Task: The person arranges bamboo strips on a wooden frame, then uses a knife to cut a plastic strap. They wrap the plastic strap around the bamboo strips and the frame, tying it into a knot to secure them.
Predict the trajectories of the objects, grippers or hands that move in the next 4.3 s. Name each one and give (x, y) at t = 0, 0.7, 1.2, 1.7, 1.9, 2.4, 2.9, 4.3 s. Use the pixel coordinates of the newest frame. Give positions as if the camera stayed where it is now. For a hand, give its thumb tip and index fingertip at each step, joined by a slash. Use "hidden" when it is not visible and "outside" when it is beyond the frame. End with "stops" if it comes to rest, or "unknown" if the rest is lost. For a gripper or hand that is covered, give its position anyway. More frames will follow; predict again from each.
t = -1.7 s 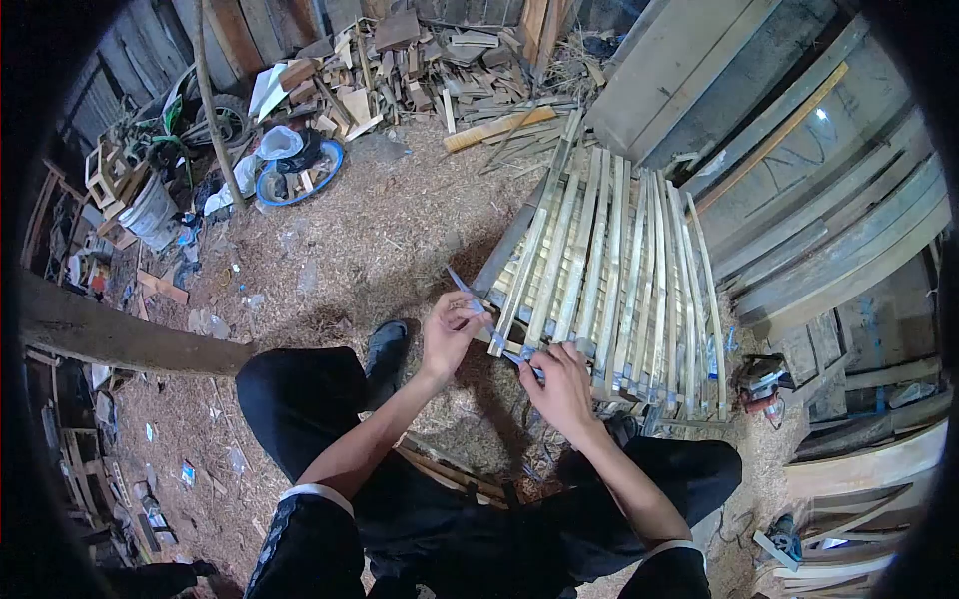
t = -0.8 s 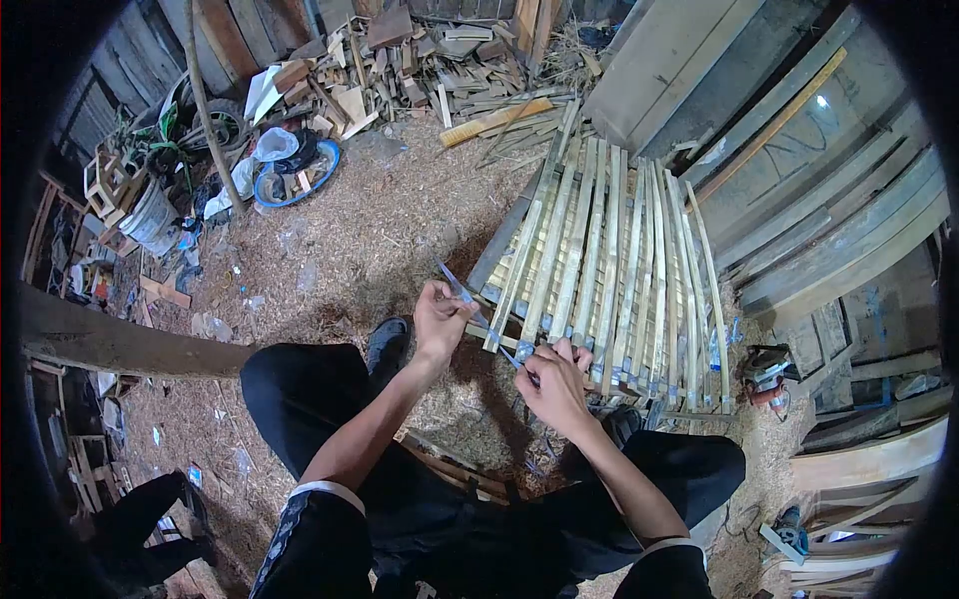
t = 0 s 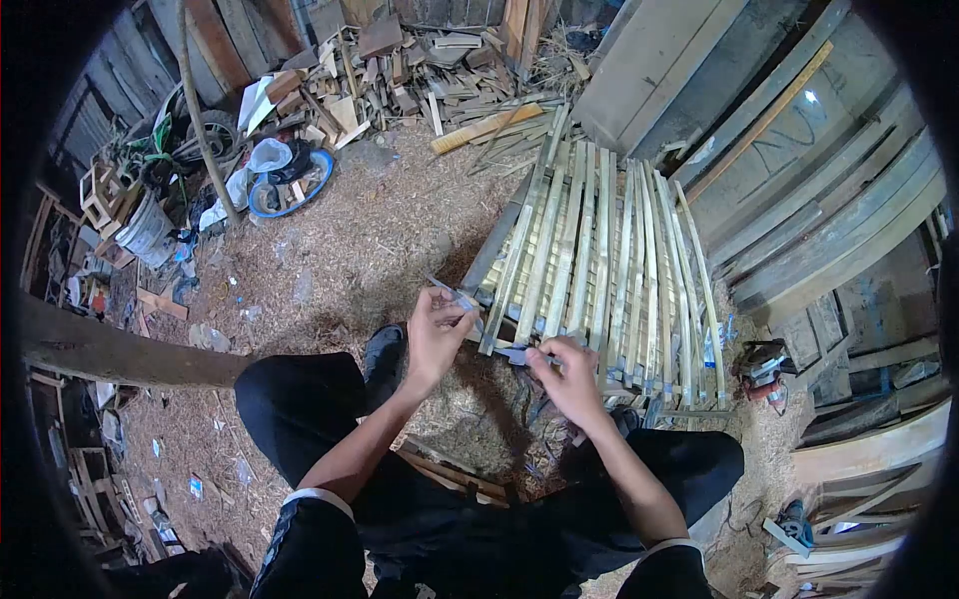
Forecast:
thin blue-grey plastic strap: (482, 326) (498, 310) (518, 312) (521, 314) (507, 320) (505, 325) (488, 327) (499, 362)
left hand: (472, 313)/(450, 298) (490, 304)/(476, 286) (506, 320)/(507, 307) (506, 321)/(507, 315) (500, 319)/(503, 314) (501, 317)/(508, 303) (483, 299)/(485, 289) (478, 333)/(481, 322)
right hand: (527, 353)/(536, 365) (524, 320)/(517, 312) (520, 317)/(516, 307) (524, 314)/(517, 309) (521, 322)/(513, 318) (511, 335)/(509, 325) (494, 343)/(490, 328) (514, 372)/(514, 352)

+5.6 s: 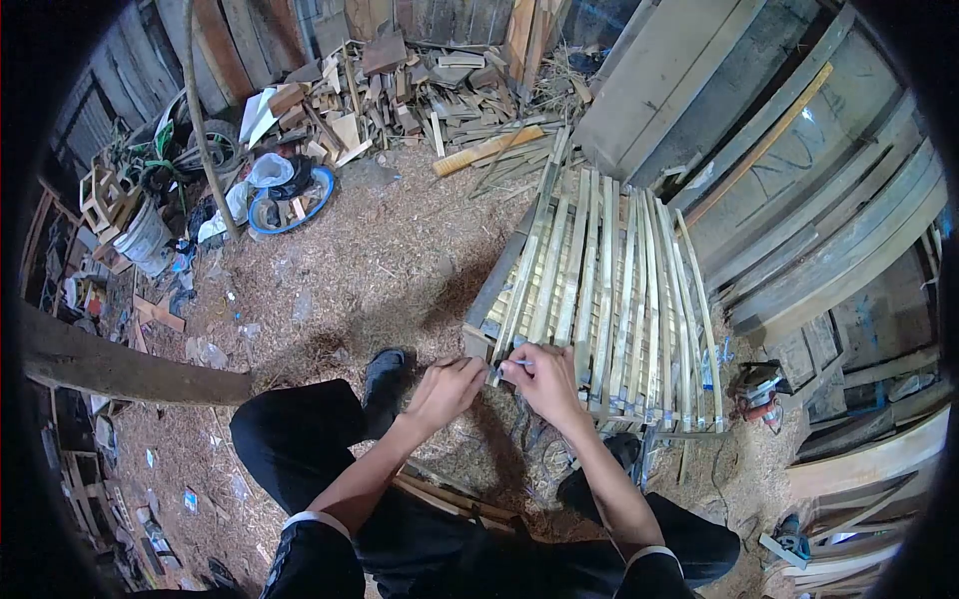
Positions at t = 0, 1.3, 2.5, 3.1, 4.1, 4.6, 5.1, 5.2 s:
left hand: (482, 377)/(480, 368) (477, 387)/(473, 378) (487, 366)/(480, 359) (484, 362)/(475, 355) (475, 382)/(473, 375) (474, 382)/(470, 373) (479, 383)/(465, 371) (473, 387)/(461, 376)
right hand: (507, 367)/(514, 365) (507, 358)/(519, 360) (508, 395)/(519, 407) (510, 404)/(522, 413) (520, 352)/(519, 345) (537, 357)/(536, 350) (519, 366)/(518, 356) (515, 364)/(515, 356)

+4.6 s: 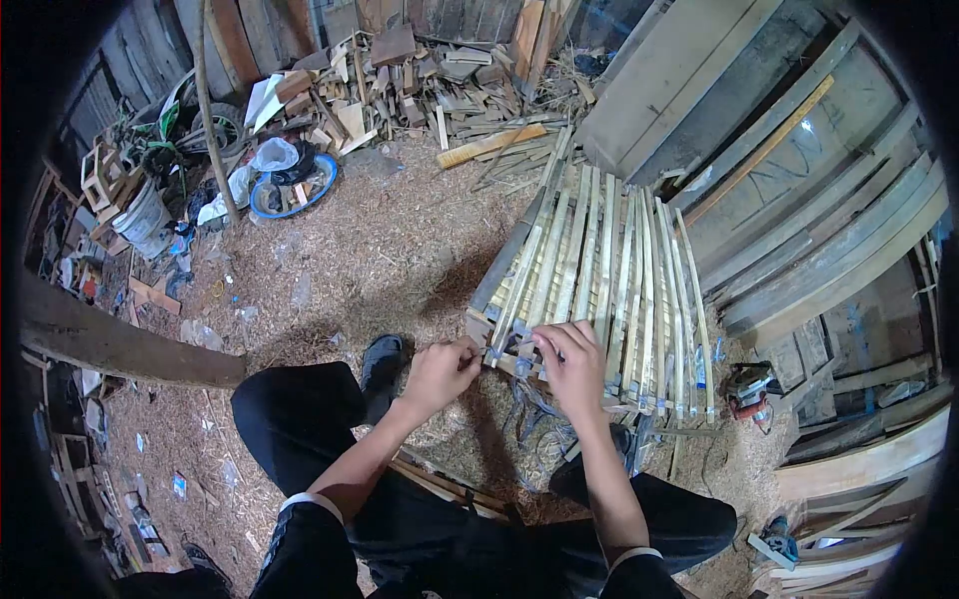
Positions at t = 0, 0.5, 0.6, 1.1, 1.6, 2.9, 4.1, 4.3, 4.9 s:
thin blue-grey plastic strap: (501, 355) (494, 354) (490, 352) (498, 365) (483, 354) (478, 350) (461, 345) (463, 347) (476, 355)
left hand: (477, 364)/(472, 355) (481, 364)/(468, 352) (475, 368)/(464, 358) (491, 372)/(489, 363) (455, 360)/(460, 369) (450, 341)/(460, 338) (441, 336)/(444, 325) (452, 342)/(453, 326) (471, 358)/(467, 328)
right hand: (541, 338)/(540, 332) (520, 349)/(521, 339) (517, 347)/(517, 340) (510, 353)/(512, 348) (515, 364)/(518, 351) (509, 341)/(505, 337) (473, 360)/(478, 347) (473, 375)/(471, 364) (484, 384)/(481, 375)

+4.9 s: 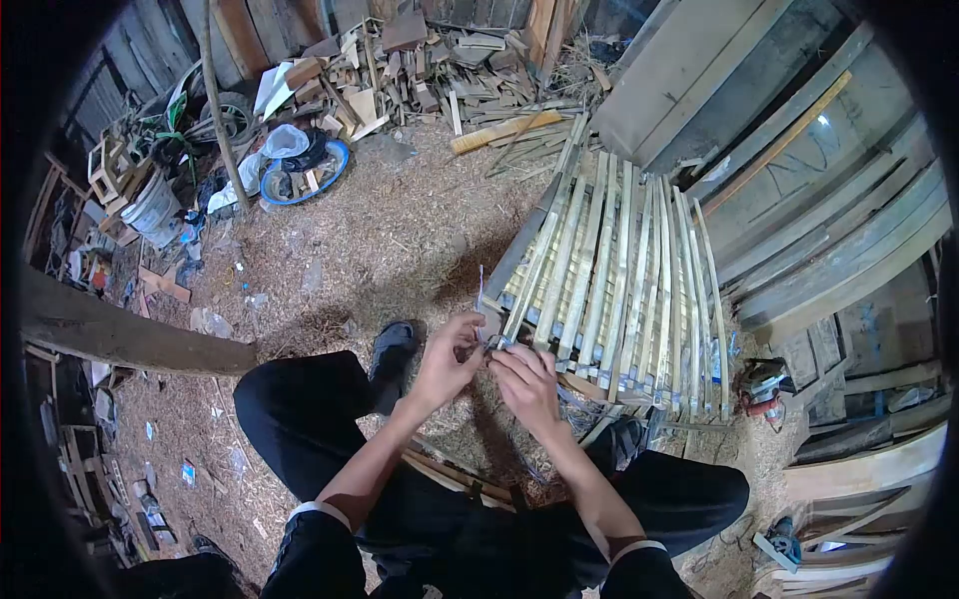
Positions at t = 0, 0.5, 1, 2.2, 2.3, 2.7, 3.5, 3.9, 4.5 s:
thin blue-grey plastic strap: (489, 344) (494, 347) (489, 340) (505, 342) (507, 342) (506, 344) (508, 343) (505, 341) (501, 338)
left hand: (484, 347)/(480, 316) (481, 351)/(486, 321) (484, 359)/(490, 322) (494, 359)/(502, 328) (495, 358)/(502, 328) (494, 355)/(500, 328) (494, 355)/(498, 329) (488, 347)/(486, 329) (468, 310)/(461, 287)
right hand: (496, 374)/(493, 365) (529, 346)/(528, 334) (496, 348)/(501, 337) (532, 348)/(527, 330) (532, 347)/(529, 331) (526, 344)/(531, 332) (528, 339)/(530, 336) (520, 341)/(532, 336) (520, 324)/(532, 326)

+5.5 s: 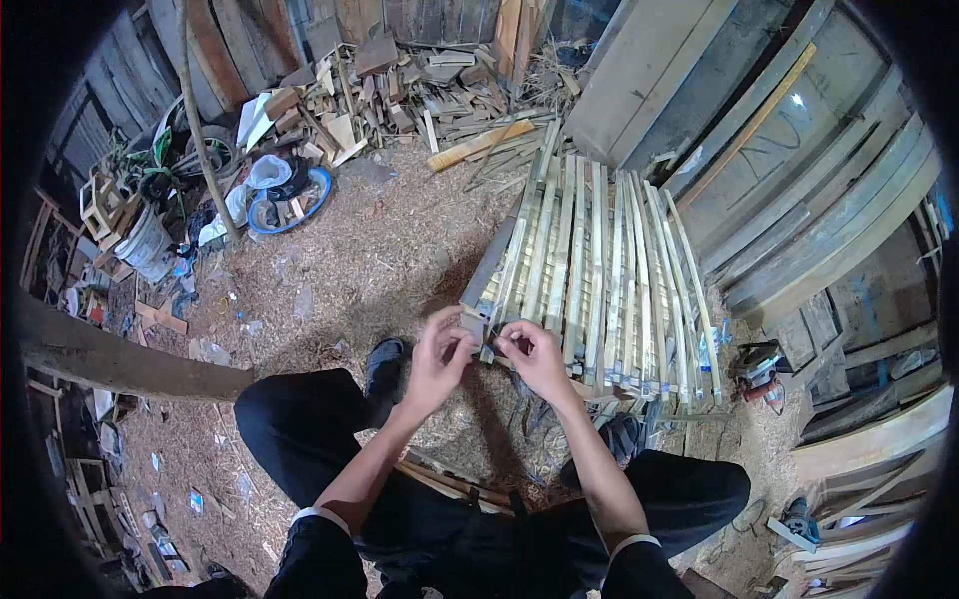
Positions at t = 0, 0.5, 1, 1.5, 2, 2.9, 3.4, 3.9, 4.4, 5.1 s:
thin blue-grey plastic strap: (487, 347) (514, 326) (503, 322) (512, 317) (511, 318) (499, 335) (502, 341) (505, 346) (486, 351) (488, 351)
left hand: (469, 341)/(459, 309) (505, 320)/(512, 314) (492, 317)/(494, 307) (506, 318)/(509, 315) (510, 330)/(499, 302) (493, 328)/(494, 293) (495, 337)/(498, 328) (464, 348)/(460, 339) (475, 352)/(461, 347) (482, 351)/(468, 357)
right hand: (500, 342)/(503, 336) (512, 339)/(509, 331) (511, 331)/(509, 324) (511, 326)/(509, 321) (513, 325)/(505, 324) (508, 341)/(506, 334) (510, 343)/(507, 337) (531, 346)/(542, 342) (571, 311)/(596, 285) (493, 343)/(511, 346)

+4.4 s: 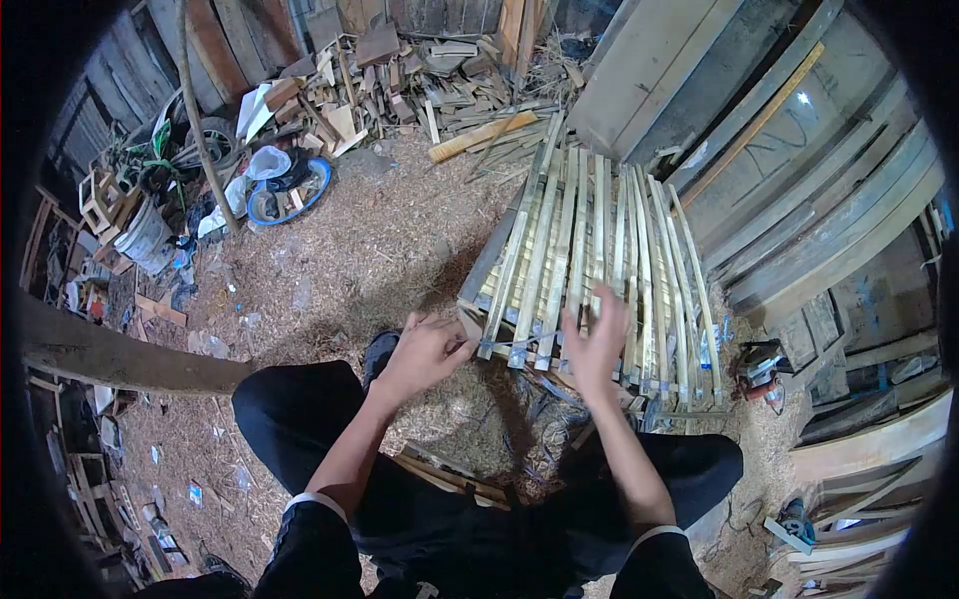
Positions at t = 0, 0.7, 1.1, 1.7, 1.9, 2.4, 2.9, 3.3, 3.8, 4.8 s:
left hand: (472, 348)/(459, 343) (480, 347)/(466, 352) (478, 351)/(468, 354) (471, 345)/(458, 349) (480, 348)/(470, 348) (477, 352)/(466, 354) (476, 345)/(466, 350) (481, 339)/(483, 343) stops
right hand: (571, 307)/(597, 282) (491, 339)/(509, 342) (493, 344)/(508, 348) (495, 344)/(510, 348) (494, 343)/(512, 345) (496, 344)/(511, 352) (505, 341)/(521, 345) (534, 321)/(527, 325) (492, 336)/(504, 338) (507, 331)/(502, 320)

